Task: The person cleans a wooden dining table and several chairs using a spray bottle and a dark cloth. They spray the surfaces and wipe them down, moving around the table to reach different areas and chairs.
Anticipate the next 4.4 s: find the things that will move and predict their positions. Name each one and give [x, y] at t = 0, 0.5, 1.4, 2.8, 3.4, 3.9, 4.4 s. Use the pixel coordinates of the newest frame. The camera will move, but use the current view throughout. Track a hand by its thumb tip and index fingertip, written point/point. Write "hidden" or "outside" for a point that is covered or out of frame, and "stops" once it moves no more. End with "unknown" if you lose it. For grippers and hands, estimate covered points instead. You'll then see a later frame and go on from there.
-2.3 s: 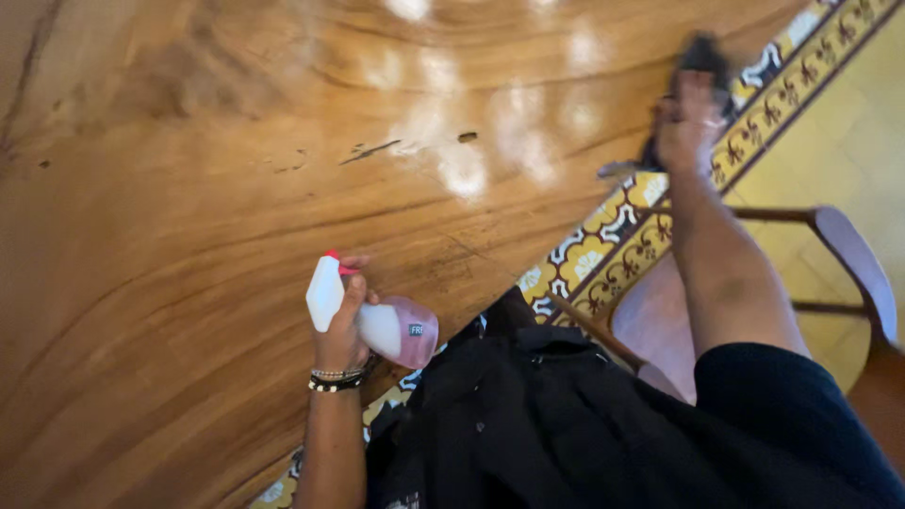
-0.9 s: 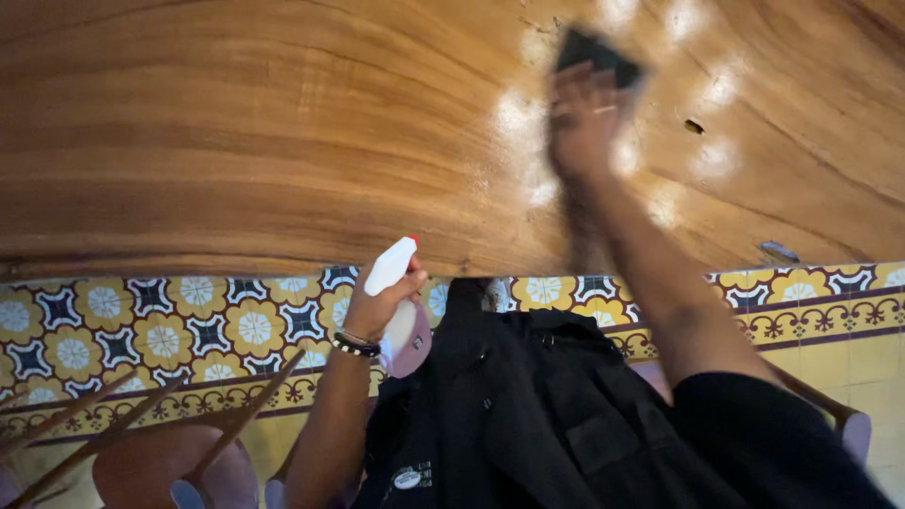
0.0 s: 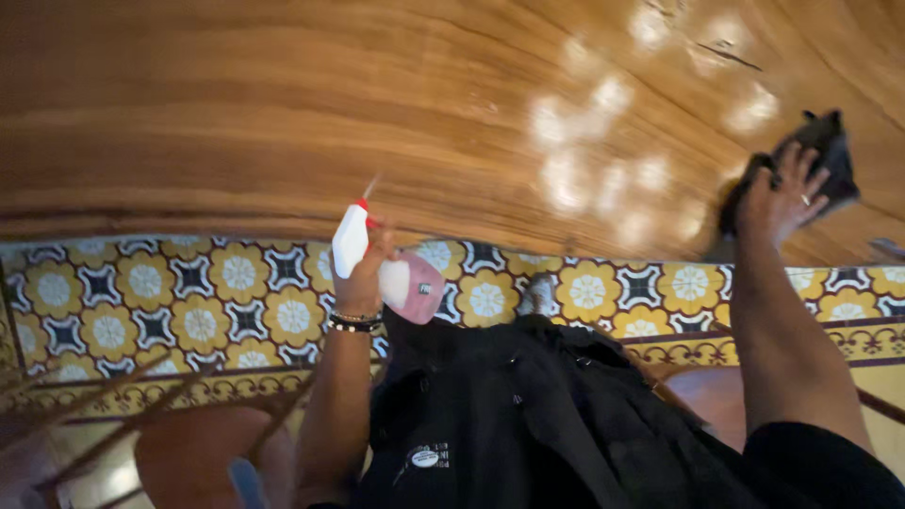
pink spray bottle with white trigger head: [387, 274] [248, 266] [244, 139] [39, 229] [64, 283] outside outside
dark cleaning cloth: [802, 173] [300, 200] outside [74, 131] [355, 174] [160, 161] [305, 22]
left hand: [388, 236]/[377, 221] [262, 234]/[264, 213] [263, 103]/[270, 96] [50, 195]/[52, 175] [75, 249]/[83, 233] outside outside
right hand: [761, 163]/[801, 131] [317, 255]/[282, 222] outside [97, 187]/[59, 150] [311, 229]/[326, 187] [172, 203]/[161, 178] [262, 14]/outside

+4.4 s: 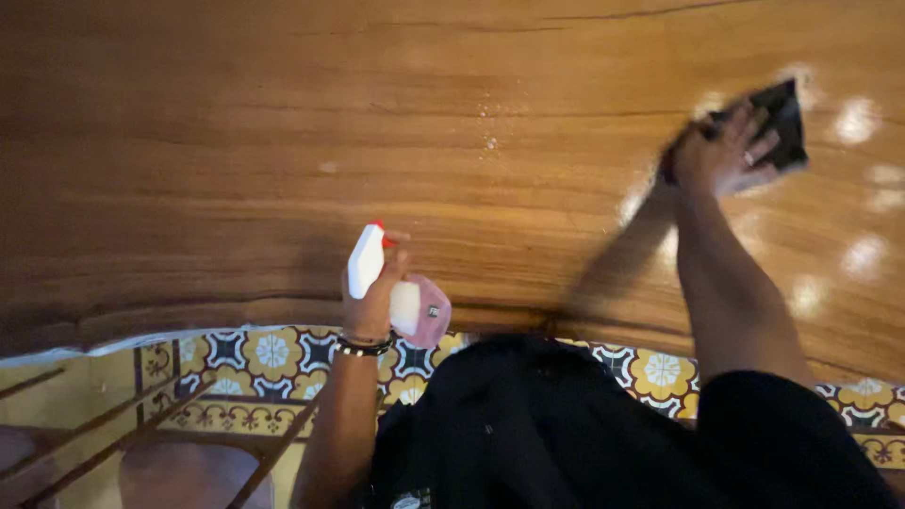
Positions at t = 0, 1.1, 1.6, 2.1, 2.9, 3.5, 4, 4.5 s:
pink spray bottle with white trigger head: [400, 296] [264, 301] [168, 387] [176, 379] [94, 292] outside outside outside
dark cleaning cloth: [756, 130] [678, 171] [225, 254] [475, 251] [490, 150] [127, 152] [334, 54] outside
left hand: [405, 253]/[400, 240] [267, 259]/[262, 255] [184, 357]/[194, 340] [176, 349]/[179, 317] [98, 255]/[101, 247] outside outside outside
right hand: [696, 112]/[741, 87] [633, 170]/[668, 143] [244, 303]/[231, 274] [440, 261]/[450, 231] [443, 130]/[479, 112] [163, 200]/[144, 176] [299, 61]/[320, 32] outside

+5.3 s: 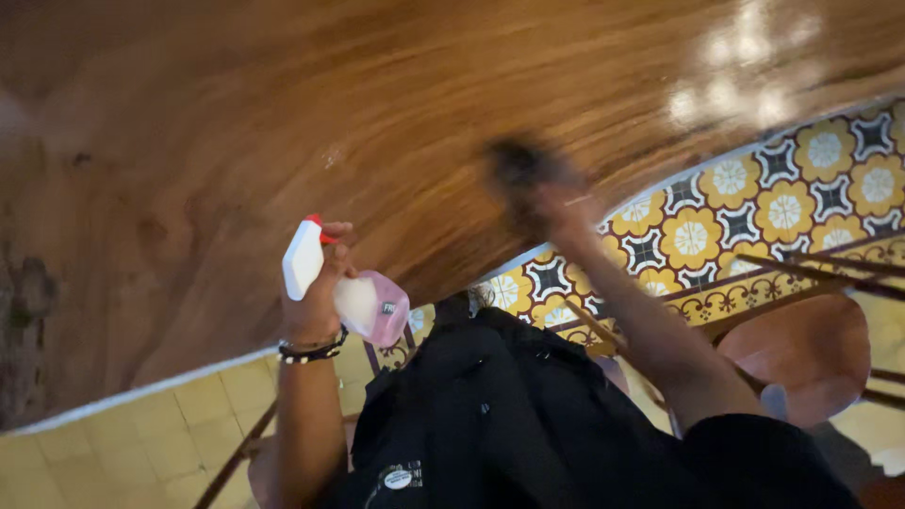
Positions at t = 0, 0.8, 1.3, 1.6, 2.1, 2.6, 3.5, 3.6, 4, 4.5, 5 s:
pink spray bottle with white trigger head: [348, 293] [258, 359] [154, 388] [137, 361] [132, 261] [84, 280] outside outside outside outside outside
dark cleaning cloth: [526, 173] [399, 55] [353, 197] [409, 193] [381, 126] [185, 25] [138, 102] outside [160, 193] [18, 320] [373, 268]
left hand: [344, 253]/[334, 234] [247, 320]/[233, 299] [149, 350]/[150, 327] [119, 321]/[115, 283] [133, 205]/[137, 203] [72, 240]/[74, 218] outside outside outside outside outside
right hand: [541, 205]/[533, 182] [345, 87]/[357, 41] [355, 242]/[355, 207] [381, 243]/[381, 206] [370, 174]/[370, 139] [184, 101]/[174, 67] [128, 146]/[116, 108] outside [175, 250]/[169, 216] [17, 395]/[13, 361] [351, 293]/[355, 266]

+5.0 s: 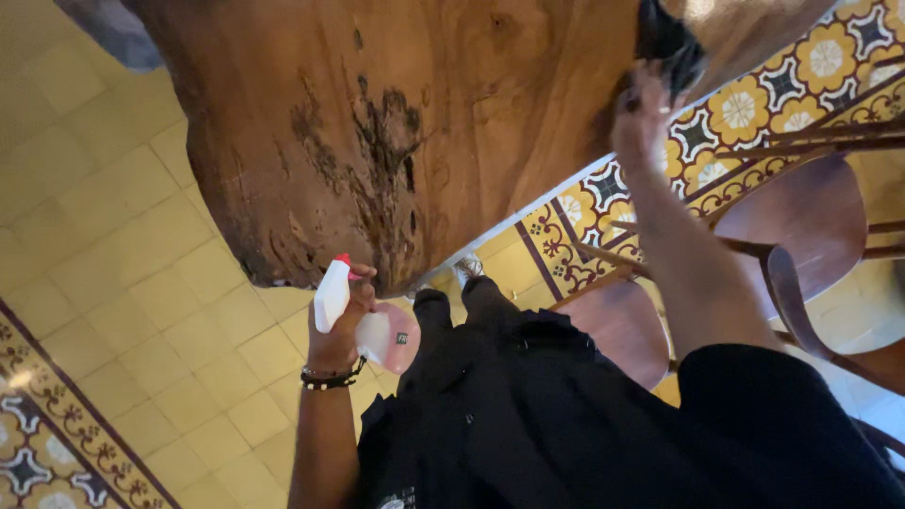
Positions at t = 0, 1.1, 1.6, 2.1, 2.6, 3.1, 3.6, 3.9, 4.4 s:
pink spray bottle with white trigger head: [368, 324] [260, 346] [150, 283] outside outside outside outside outside outside
dark cleaning cloth: [667, 54] [283, 155] [277, 59] [262, 32] [274, 46] [385, 80] [243, 10] outside outside
left hand: [367, 292]/[354, 264] [254, 313]/[246, 300] [159, 245]/[150, 220] outside outside outside outside outside outside
right hand: [632, 99]/[638, 64] [306, 191]/[282, 146] [275, 98]/[278, 58] [237, 78]/[245, 22] [253, 76]/[272, 37] [373, 53]/[406, 62] [212, 16]/outside outside outside

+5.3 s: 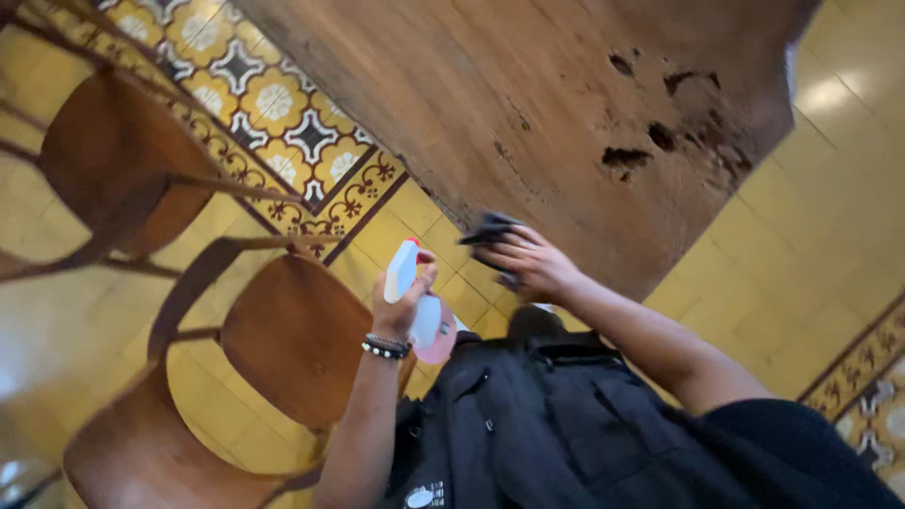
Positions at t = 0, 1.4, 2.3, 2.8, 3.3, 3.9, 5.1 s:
pink spray bottle with white trigger head: [420, 307] [331, 15] outside outside outside outside outside
dark cleaning cloth: [493, 243] [664, 32] [682, 70] outside outside [540, 105] outside
left hand: [432, 268]/[427, 257] [364, 3]/outside outside unknown
right hand: [499, 280]/[481, 251] [623, 13]/[645, 14] [648, 53]/[687, 61] outside outside [495, 99]/[511, 97] outside

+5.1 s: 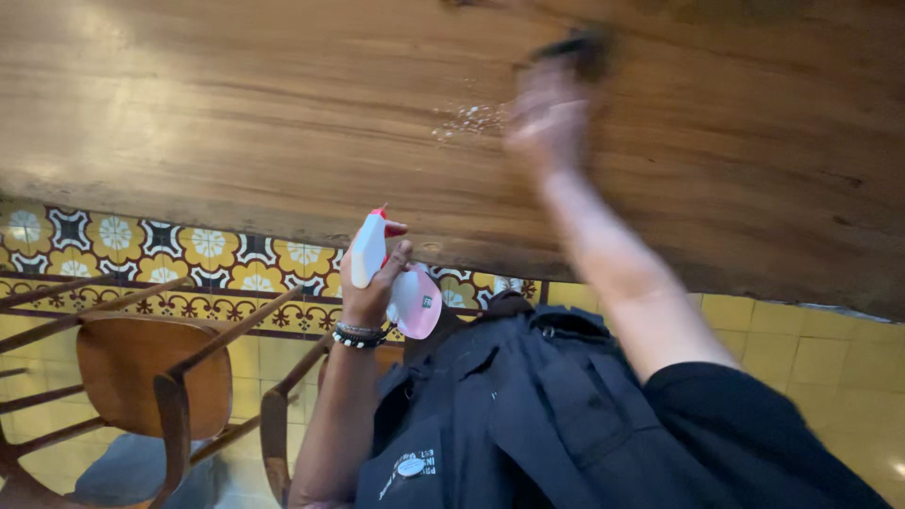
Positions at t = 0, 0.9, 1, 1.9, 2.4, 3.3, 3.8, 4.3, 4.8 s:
pink spray bottle with white trigger head: [397, 283] [281, 154] [264, 136] [144, 85] [76, 183] [38, 185] outside outside outside
dark cleaning cloth: [571, 59] [642, 47] outside outside outside [236, 111] outside outside outside
left hand: [407, 245]/[400, 233] [301, 122]/[302, 100] [284, 105]/[286, 75] [139, 45]/[139, 25] [84, 150]/[105, 124] [30, 141]/[41, 128] outside outside outside
right hand: [524, 103]/[538, 68] [591, 16]/[638, 14] outside outside [393, 3]/outside [224, 157]/[218, 116] outside outside [4, 104]/outside

